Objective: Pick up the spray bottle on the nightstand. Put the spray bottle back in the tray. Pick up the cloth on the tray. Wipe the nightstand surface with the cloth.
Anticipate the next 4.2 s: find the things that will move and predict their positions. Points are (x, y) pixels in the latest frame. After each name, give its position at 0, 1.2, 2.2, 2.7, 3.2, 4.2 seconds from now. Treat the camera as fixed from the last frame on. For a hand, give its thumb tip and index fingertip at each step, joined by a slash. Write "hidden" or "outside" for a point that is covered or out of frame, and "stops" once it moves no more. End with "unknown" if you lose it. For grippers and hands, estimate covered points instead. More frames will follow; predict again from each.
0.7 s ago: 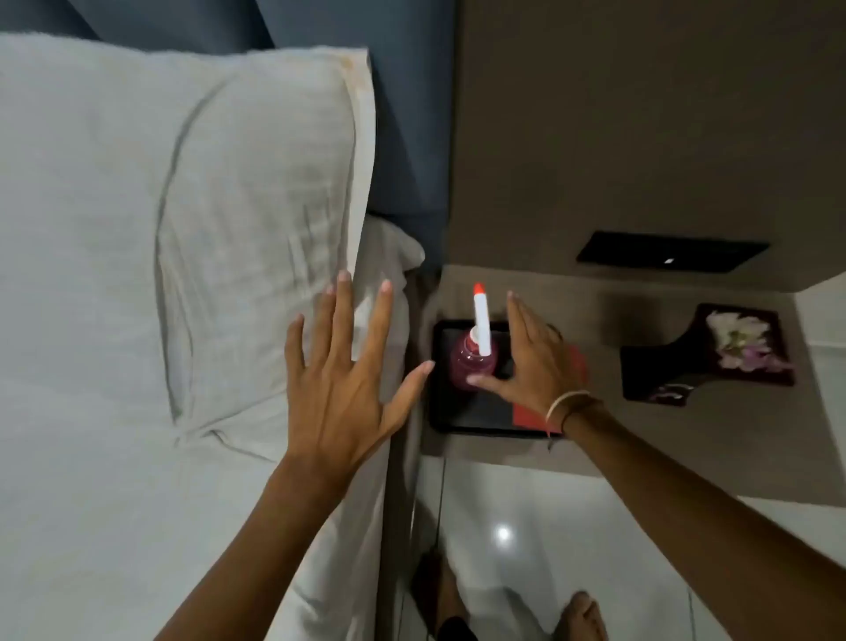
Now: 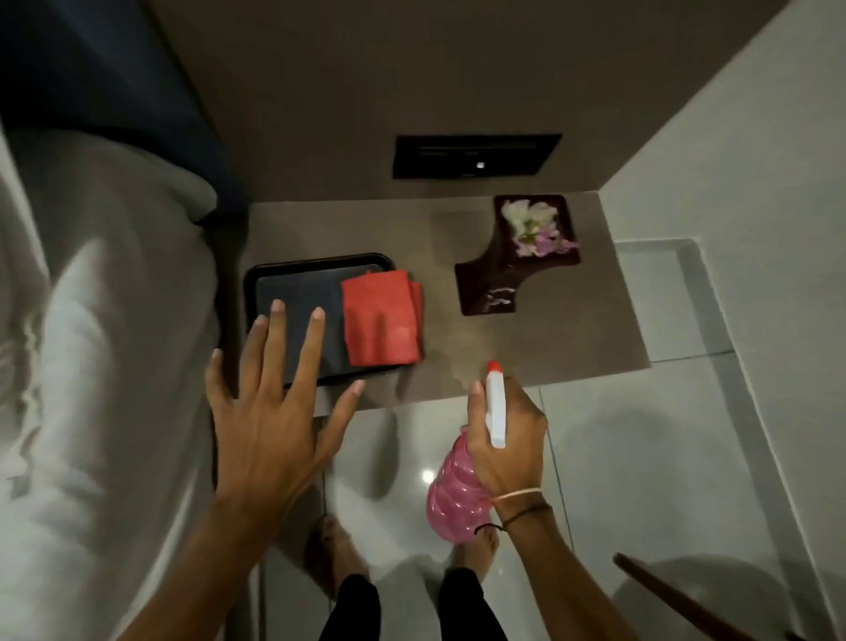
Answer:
pink spray bottle: (469, 469) (319, 323) (285, 289) stops
red cloth: (382, 319) hidden (383, 315) (433, 351) (519, 400) (523, 253)
left hand: (350, 382)/(307, 318) (206, 360)/(140, 296) (376, 326)/(348, 307) (419, 349)/(421, 344) (529, 316)/(500, 285) (572, 209)/(592, 176)
right hand: (479, 382)/(478, 394) (272, 266)/(316, 261) (395, 323)/(415, 313) (448, 342)/(443, 335) (527, 381)/(514, 364) (511, 292)/(531, 250)

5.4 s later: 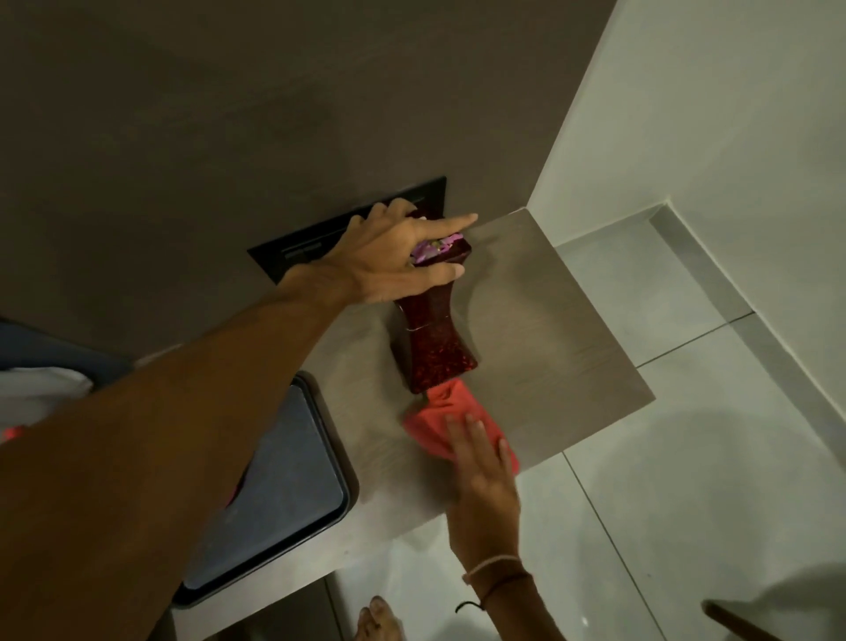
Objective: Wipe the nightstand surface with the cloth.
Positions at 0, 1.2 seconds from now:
red cloth: (456, 426) (494, 523)
left hand: (460, 269)/(472, 212) (473, 335)/(421, 257)
right hand: (458, 476)/(457, 420) (526, 520)/(489, 497)

